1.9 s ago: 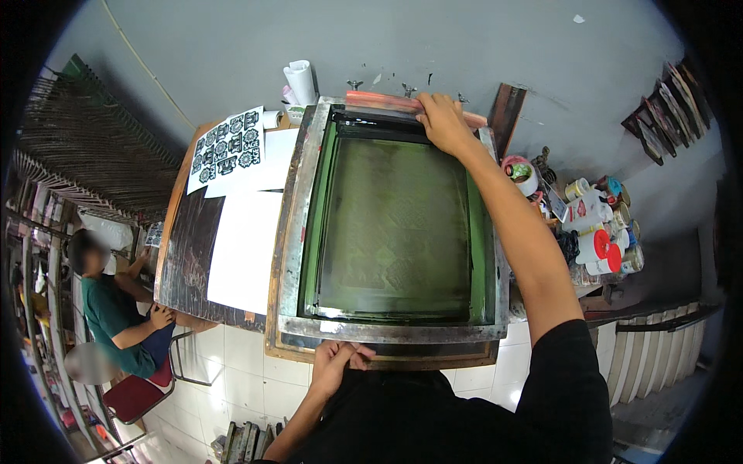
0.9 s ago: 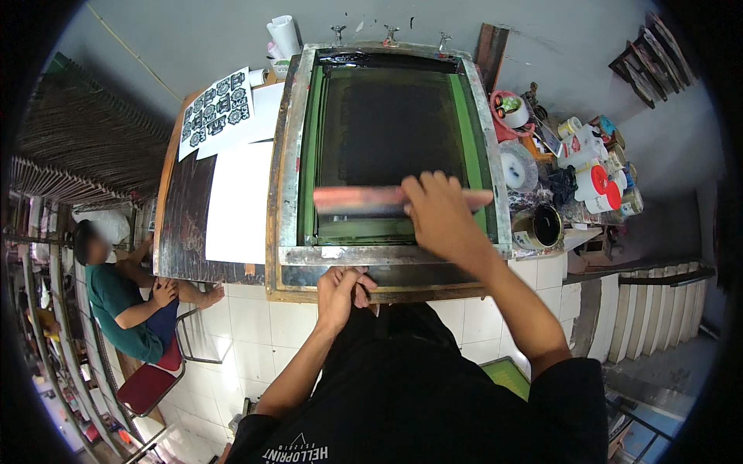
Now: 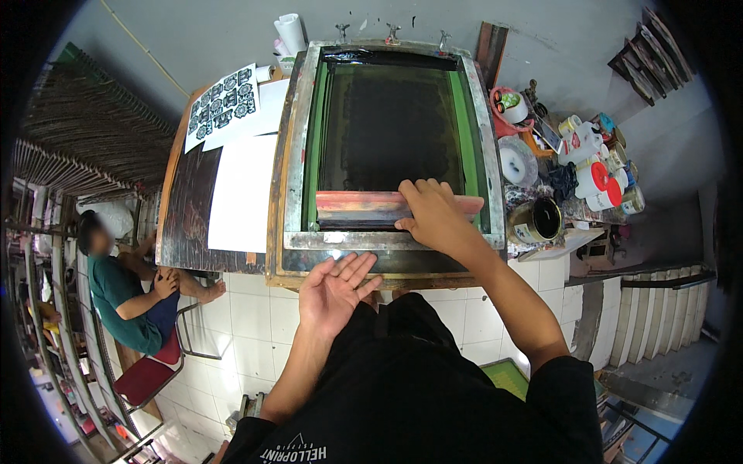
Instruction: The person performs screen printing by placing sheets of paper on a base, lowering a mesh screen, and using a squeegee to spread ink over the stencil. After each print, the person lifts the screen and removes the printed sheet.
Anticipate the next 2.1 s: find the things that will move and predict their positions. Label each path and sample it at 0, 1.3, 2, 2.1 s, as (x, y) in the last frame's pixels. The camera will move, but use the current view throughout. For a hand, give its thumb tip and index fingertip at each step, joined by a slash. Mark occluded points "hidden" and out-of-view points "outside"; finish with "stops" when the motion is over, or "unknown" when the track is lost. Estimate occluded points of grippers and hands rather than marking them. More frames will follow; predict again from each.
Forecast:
red-handled squeegee: (398, 209) (392, 89) (391, 52) (393, 49)
left hand: (332, 259)/(357, 255) (326, 284)/(348, 273) stops
right hand: (402, 224)/(406, 194) (397, 102)/(396, 80) (390, 54)/(394, 43) (393, 52)/(397, 40)

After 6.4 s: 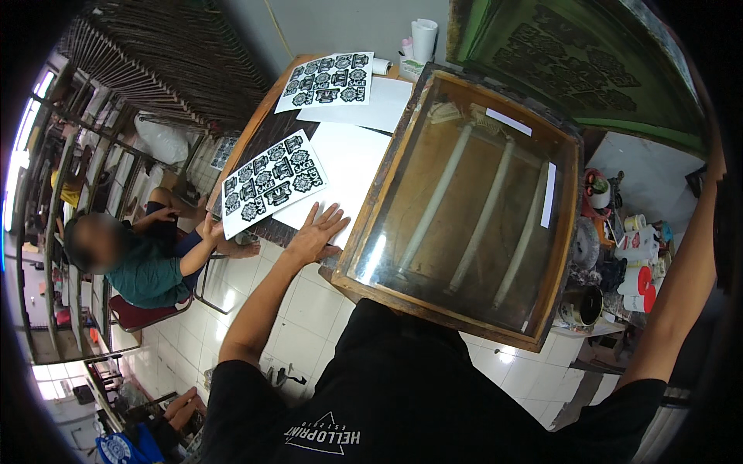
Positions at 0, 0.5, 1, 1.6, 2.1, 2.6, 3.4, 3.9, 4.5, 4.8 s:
red-handled squeegee: hidden hidden hidden hidden hidden hidden (535, 101) (517, 104) (493, 237) (491, 256)
metal-framed green mesh screen: hidden hidden (559, 50) (532, 35) (530, 39) (528, 44) (499, 188) (493, 185) (497, 188) (498, 191)
white paper sheet: (337, 186) (330, 180) (400, 205) (463, 199) (482, 196) (510, 195) stops
left hand: (339, 249)/(348, 219) (318, 211)/(323, 210) (444, 283)/(448, 266) (514, 193)/(510, 159) (537, 193)/(531, 156) (571, 151)/(551, 115) (427, 292)/(434, 311) (423, 294)/(429, 312) (428, 287)/(433, 294) (427, 281)/(437, 286)

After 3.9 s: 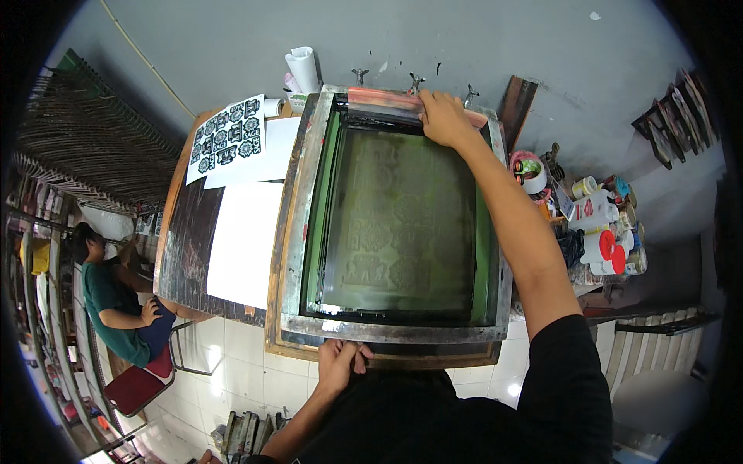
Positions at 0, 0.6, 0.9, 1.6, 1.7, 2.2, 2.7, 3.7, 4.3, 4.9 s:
red-handled squeegee: (416, 109) (407, 274) (405, 298) (402, 296) (401, 295) (404, 274) (410, 168) (417, 108) (527, 111) hidden
metal-framed green mesh screen: (398, 215) (404, 215) (407, 218) (403, 218) (403, 218) (403, 218) (403, 218) (403, 220) (426, 100) (425, 68)
left hand: (354, 340)/(367, 355) (356, 334)/(366, 337) (354, 329)/(368, 328) (332, 341)/(357, 337) (330, 340)/(355, 333) (330, 351)/(354, 334) (328, 356)/(350, 343) (330, 357)/(346, 344) (236, 279)/(347, 229) (262, 160)/(385, 135)
right hand: (424, 116)/(423, 99) (420, 282)/(416, 265) (418, 305)/(417, 292) (408, 307)/(415, 285) (407, 305)/(412, 283) (416, 279)/(415, 267) (418, 182)/(418, 160) (423, 111)/(423, 95) (585, 128)/(592, 100) (600, 51)/(597, 23)

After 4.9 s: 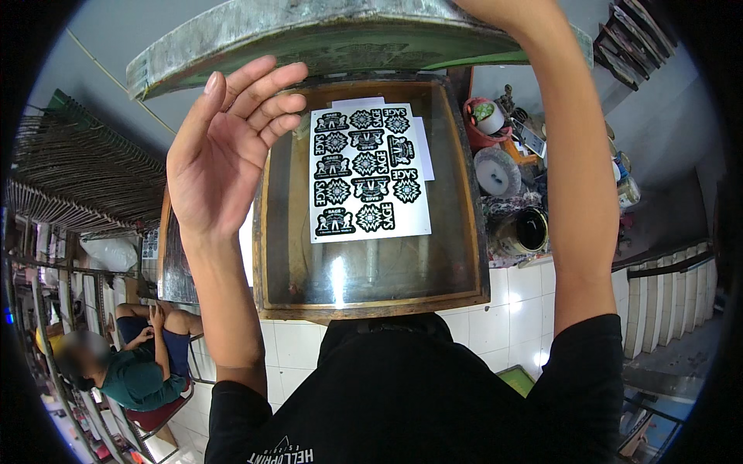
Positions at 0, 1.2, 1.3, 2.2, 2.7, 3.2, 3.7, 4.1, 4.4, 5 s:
red-handled squeegee: hidden (380, 167) (383, 158) (455, 174) (448, 172) (446, 172) (451, 159) (453, 138) (446, 136) (446, 139)
metal-framed green mesh screen: (354, 41) (371, 175) stops
left hand: (206, 83)/(277, 61) (322, 290)/(337, 283) (322, 289)/(337, 283) (330, 288)/(340, 286) (327, 288)/(346, 284) (326, 292)/(346, 285) (326, 290)/(348, 284) (326, 293)/(349, 287) (325, 295)/(348, 291) (325, 298)/(347, 294)
right hand: outside (392, 182)/(405, 155) (399, 175)/(413, 151) (451, 168)/(475, 165) (446, 170)/(465, 165) (441, 178)/(459, 164) (449, 160)/(469, 151) (448, 129)/(469, 121) (436, 121)/(458, 110) (433, 128)/(449, 114)

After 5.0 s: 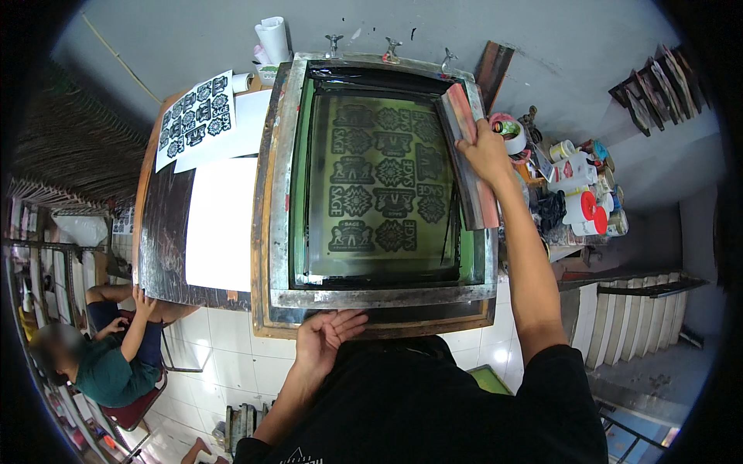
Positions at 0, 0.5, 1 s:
red-handled squeegee: (470, 155) (471, 154) (530, 141)
metal-framed green mesh screen: (383, 177) (383, 180) (406, 194)
right hand: (461, 142)/(477, 130) (461, 141)/(479, 130) (532, 148)/(546, 95)

